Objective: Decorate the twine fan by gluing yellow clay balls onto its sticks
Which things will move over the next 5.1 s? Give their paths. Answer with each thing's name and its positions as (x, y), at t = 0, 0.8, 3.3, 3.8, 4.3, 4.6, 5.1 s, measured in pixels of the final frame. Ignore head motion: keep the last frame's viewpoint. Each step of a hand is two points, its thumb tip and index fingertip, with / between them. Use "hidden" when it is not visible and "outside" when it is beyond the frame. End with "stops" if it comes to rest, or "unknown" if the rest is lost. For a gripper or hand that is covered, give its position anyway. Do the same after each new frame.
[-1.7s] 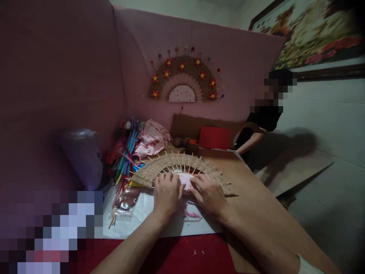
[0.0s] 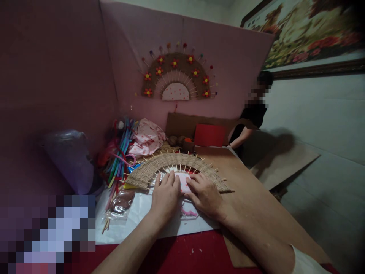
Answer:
floral hot glue gun: hidden hidden (89, 235) (83, 238) (149, 212) (205, 211) (228, 220)
right hand: (187, 193)/(186, 185) (187, 190)/(187, 183) (101, 240)/(109, 214) (59, 248)/(102, 192) (150, 207)/(165, 198) (211, 210)/(213, 202) (240, 219)/(238, 215)

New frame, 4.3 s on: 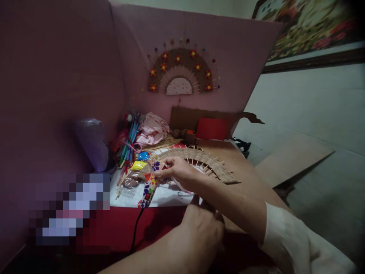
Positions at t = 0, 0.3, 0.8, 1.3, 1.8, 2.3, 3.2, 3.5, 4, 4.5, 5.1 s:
woven twine fan with pink dotted centre: (191, 164) (191, 164) (191, 164) (191, 164) (191, 164) (191, 164) (191, 164) (186, 166) (186, 163) (186, 161) (183, 148)
floral hot glue gun: (151, 181) (196, 185) (218, 196) (216, 197) (219, 205) (220, 204) (222, 203) stops
right hand: (151, 175)/(163, 172) (199, 182)/(203, 177) (224, 192)/(224, 191) (222, 194)/(222, 194) (228, 199)/(229, 193) (235, 194)/(233, 188) (217, 162)/(216, 164) (217, 161)/(215, 164) (220, 159)/(217, 163) (220, 161)/(219, 163) (229, 154)/(225, 149)

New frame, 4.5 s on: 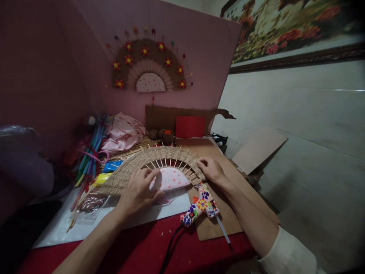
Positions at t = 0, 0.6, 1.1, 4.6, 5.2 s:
woven twine fan with pink dotted centre: (162, 167) (157, 153) (159, 162) (155, 161) (155, 161)
floral hot glue gun: (202, 205) (202, 205) (202, 205) (249, 192) (218, 183)
left hand: (162, 189)/(161, 173) (154, 180)/(155, 163) (155, 185)/(156, 170) (217, 209)/(213, 204) (228, 203)/(224, 202)
right hand: (199, 162)/(198, 163) (205, 153)/(202, 149) (203, 157)/(198, 155) (260, 187)/(255, 192) (264, 223)/(252, 229)

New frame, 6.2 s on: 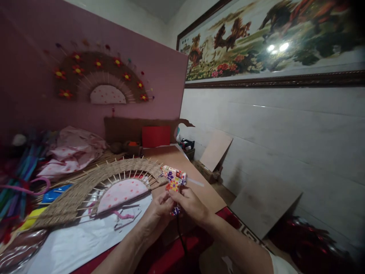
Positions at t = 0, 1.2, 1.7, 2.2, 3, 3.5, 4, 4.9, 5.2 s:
floral hot glue gun: (175, 183) (171, 180) (174, 181) (171, 184) (183, 175) (182, 190) (176, 193) (181, 191) (181, 191)
left hand: (178, 198)/(182, 194) (161, 188)/(161, 187) (165, 191)/(166, 190) (175, 196)/(167, 196) (159, 188)/(158, 190) (154, 190)/(153, 189) (160, 209)/(164, 215) (117, 206)/(116, 191) (117, 206)/(117, 192)
right hand: (169, 191)/(165, 197) (175, 195)/(173, 190) (178, 182)/(172, 183) (174, 183)/(168, 189) (184, 179)/(179, 181) (186, 197)/(186, 187) (174, 190)/(172, 185) (188, 195)/(184, 188) (187, 194)/(183, 188)

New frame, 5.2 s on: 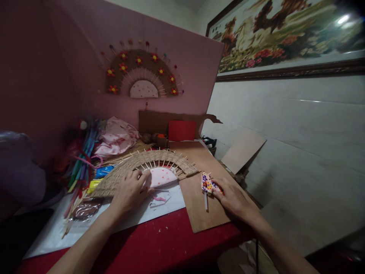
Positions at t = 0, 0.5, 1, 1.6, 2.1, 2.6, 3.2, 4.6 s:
woven twine fan with pink dotted centre: (153, 167) (151, 168) (149, 168) (155, 151) (184, 137) (192, 141) hidden (182, 150)
floral hot glue gun: (208, 183) (208, 183) (205, 183) (224, 194) stops
thin pink strip: (158, 198) (158, 198) (158, 198) (158, 198) (158, 198) (148, 189) (104, 166) (101, 165)
left hand: (151, 186)/(150, 174) (149, 189)/(148, 177) (149, 188)/(149, 177) (151, 181)/(148, 163) (122, 174)/(123, 164) (139, 190)/(143, 189) (109, 174)/(109, 178) (115, 171)/(112, 164)
right hand: (214, 188)/(210, 181) (214, 189)/(209, 179) (212, 181)/(209, 173) (182, 174)/(177, 173) (192, 152)/(193, 152) (203, 157)/(200, 155) unknown

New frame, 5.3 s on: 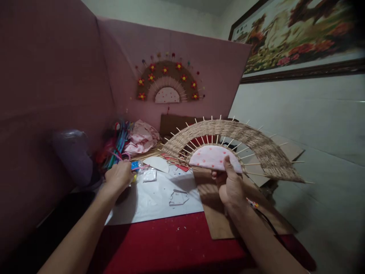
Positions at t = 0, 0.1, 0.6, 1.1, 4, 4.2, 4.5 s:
woven twine fan with pink dotted centre: (218, 147) (220, 144) (196, 157) (219, 141) (201, 151) (199, 149) (198, 150)
left hand: (132, 172)/(132, 170) (131, 172)/(132, 172) (122, 151)/(122, 150) (129, 163)/(131, 163) (150, 168)/(151, 170) (151, 168)/(154, 166) (164, 166)/(164, 166)
right hand: (224, 157)/(223, 159) (228, 153)/(225, 155) (199, 157)/(200, 164) (222, 148)/(221, 153) (212, 156)/(211, 159) (208, 155)/(207, 158) (206, 157)/(207, 159)

